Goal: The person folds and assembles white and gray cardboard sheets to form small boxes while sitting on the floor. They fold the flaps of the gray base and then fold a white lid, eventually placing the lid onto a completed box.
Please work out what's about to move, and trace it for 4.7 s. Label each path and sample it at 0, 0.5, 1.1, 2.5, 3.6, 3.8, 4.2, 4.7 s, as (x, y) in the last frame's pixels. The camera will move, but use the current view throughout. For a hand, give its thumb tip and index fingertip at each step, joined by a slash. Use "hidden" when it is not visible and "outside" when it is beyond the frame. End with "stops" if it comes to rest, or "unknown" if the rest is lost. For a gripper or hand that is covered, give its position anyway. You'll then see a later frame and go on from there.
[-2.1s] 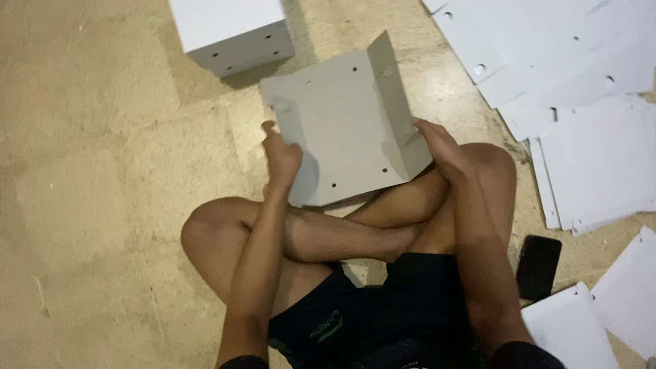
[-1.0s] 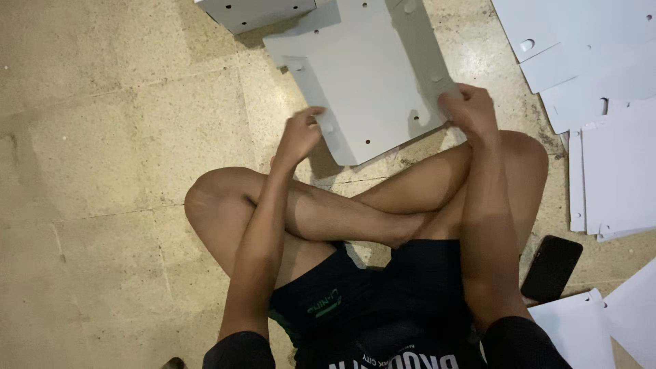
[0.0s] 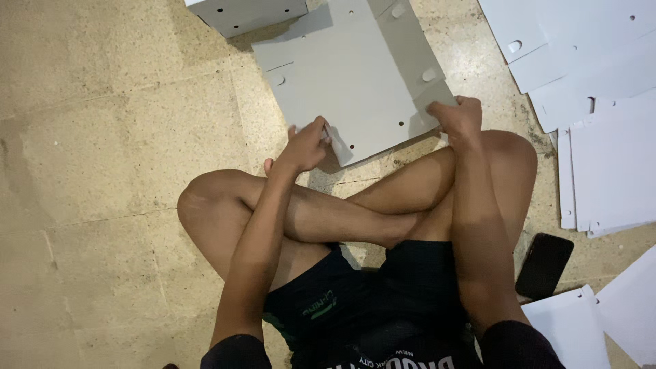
gray cardboard box base: (348, 78) (349, 75) (349, 79) (308, 88) (305, 99) (304, 99) (309, 106) (327, 115)
left hand: (329, 139)/(327, 135) (344, 155)/(329, 132) (328, 117)/(317, 96) (369, 132)/(359, 123) (364, 128)/(370, 124) (366, 127)/(373, 124) (372, 141)/(374, 131) (404, 29)/(374, 46)
right hand: (424, 108)/(445, 101) (409, 94)/(416, 78) (422, 95)/(429, 86) (380, 123)/(378, 112) (376, 119)/(377, 108) (371, 121)/(375, 112) (377, 108)/(381, 104) (400, 97)/(392, 78)

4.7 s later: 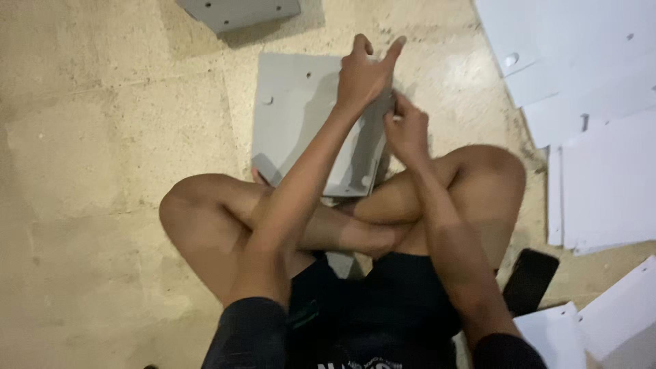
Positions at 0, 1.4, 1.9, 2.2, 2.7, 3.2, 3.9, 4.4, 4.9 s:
gray cardboard box base: (318, 125) (314, 134) (328, 125) (340, 96) (348, 123) (341, 131) stops
left hand: (399, 44)/(368, 58) (374, 109)/(376, 97) (391, 113)/(400, 107) (408, 138)/(408, 113) (306, 96)/(290, 52) (314, 104)/(313, 91) (307, 88)/(314, 92) (361, 110)/(376, 79) (371, 120)/(376, 99)
right hand: (393, 111)/(385, 91) (387, 103)/(386, 99) (390, 101)/(400, 84) (417, 110)/(414, 124) (409, 108)/(405, 108) (404, 102)/(394, 96) (411, 93)/(411, 77) (406, 93)/(407, 73) (405, 104)/(398, 87)

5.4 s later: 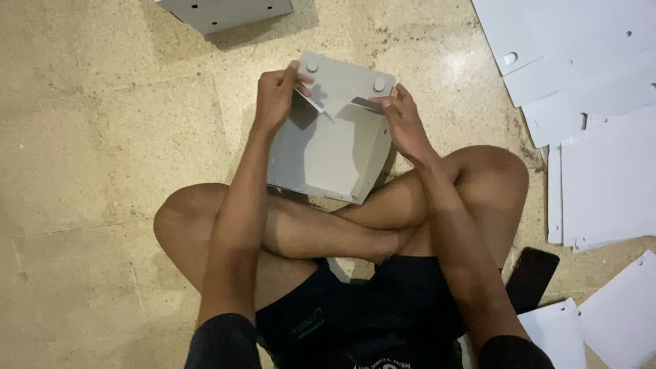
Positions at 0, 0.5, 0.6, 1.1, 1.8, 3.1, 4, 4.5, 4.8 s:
gray cardboard box base: (330, 138) (329, 142) (328, 144) (348, 89) (299, 109) (301, 108) (313, 137) (321, 145) (323, 146)
left hand: (296, 61)/(313, 82) (305, 63)/(279, 42) (310, 64)/(301, 89) (350, 105)/(348, 89) (365, 144)/(359, 124) (357, 140)/(358, 132) (367, 137)/(359, 131) (359, 118)/(362, 110) (362, 120)/(367, 112)
right hand: (388, 99)/(371, 98) (379, 105)/(371, 99) (376, 104)/(367, 101) (422, 97)/(415, 101) (358, 130)/(361, 117) (363, 136)/(370, 121) (371, 120)/(372, 99) (374, 109)/(375, 108) (378, 108)/(377, 108)

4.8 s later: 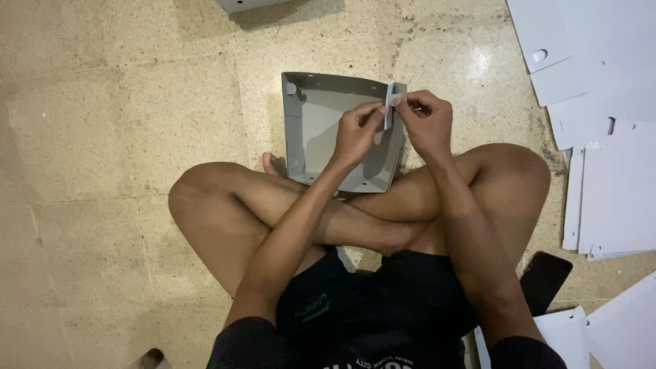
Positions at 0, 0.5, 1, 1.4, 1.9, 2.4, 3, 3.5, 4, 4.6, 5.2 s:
gray cardboard box base: (340, 133) (338, 132) (331, 133) (336, 130) (373, 60) (371, 61) (378, 61) (371, 54) (376, 65) (357, 41) (357, 41)
left hand: (383, 109)/(388, 102) (381, 102)/(386, 98) (379, 100)/(381, 93) (382, 107)/(372, 89) (357, 122)/(360, 123) (344, 119)/(349, 121) (346, 116)/(327, 82) (350, 101)/(287, 81) (347, 117)/(331, 93) (355, 114)/(305, 81) (347, 106)/(297, 71)
right hand: (400, 98)/(398, 98) (393, 98)/(393, 98) (392, 107)/(385, 97) (399, 107)/(400, 103) (423, 110)/(430, 109) (418, 111)/(415, 109) (402, 117)/(418, 89) (401, 150)/(392, 122) (404, 117)/(419, 98) (413, 112)/(454, 68) (400, 114)/(461, 61)

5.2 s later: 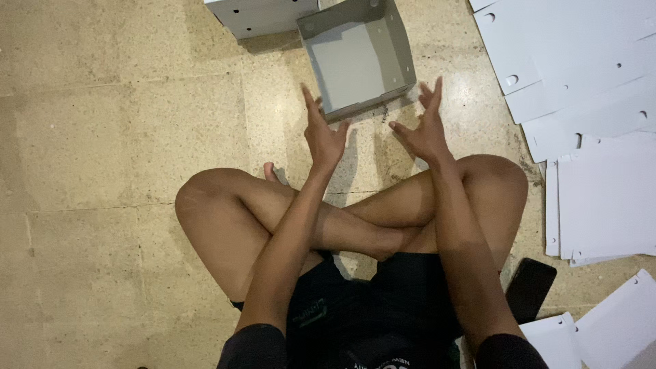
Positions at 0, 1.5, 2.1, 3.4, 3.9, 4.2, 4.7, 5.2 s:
gray cardboard box base: (357, 59) (356, 75) (375, 89) (375, 89) (323, 89) (261, 101) (249, 103) (249, 103)
white and gray cardboard lid sheet: (613, 200) (613, 200) (613, 200) (630, 205) outside (506, 109) (376, 102) (372, 95)
left hand: (345, 118)/(301, 85) (348, 130)/(340, 113) (549, 167)/(570, 148) (581, 163)/(598, 138) (365, 139)/(367, 119) (324, 144)/(317, 109) (334, 154)/(330, 118) (335, 130)/(324, 120)
right hand: (392, 125)/(443, 79) (377, 130)/(387, 111) (575, 207)/(617, 201) (622, 255)/(632, 242) outside (541, 138)/(542, 160) (424, 117)/(426, 112) (423, 127)/(426, 121)

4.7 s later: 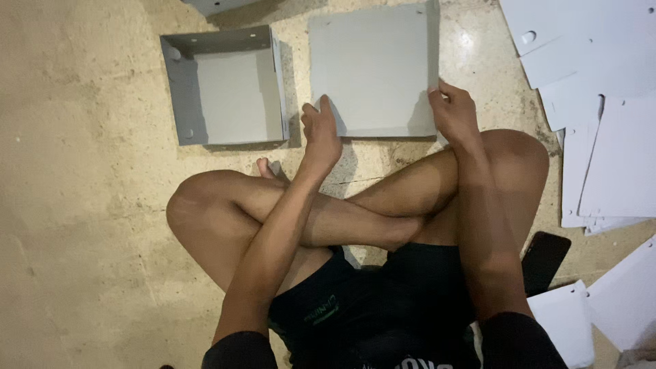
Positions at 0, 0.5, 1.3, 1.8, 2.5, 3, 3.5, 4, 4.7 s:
white and gray cardboard lid sheet: (373, 72) (368, 64) (363, 65) (366, 64) (362, 72) (363, 79) (361, 80) (356, 70) (367, 56)
left hand: (331, 139)/(322, 98) (329, 112)/(315, 100) (338, 122)/(336, 116) (337, 140)/(336, 122) (368, 147)/(372, 143) (377, 159)/(380, 160) (376, 161)/(376, 147) (367, 129)/(366, 130) (345, 126)/(333, 113)
right hand: (430, 87)/(431, 80) (429, 98)/(431, 90) (425, 103)/(424, 102) (426, 104)/(426, 101) (436, 87)/(434, 83) (425, 79)/(448, 55) (431, 95)/(428, 92) (428, 104)/(425, 92) (428, 98)/(430, 89)

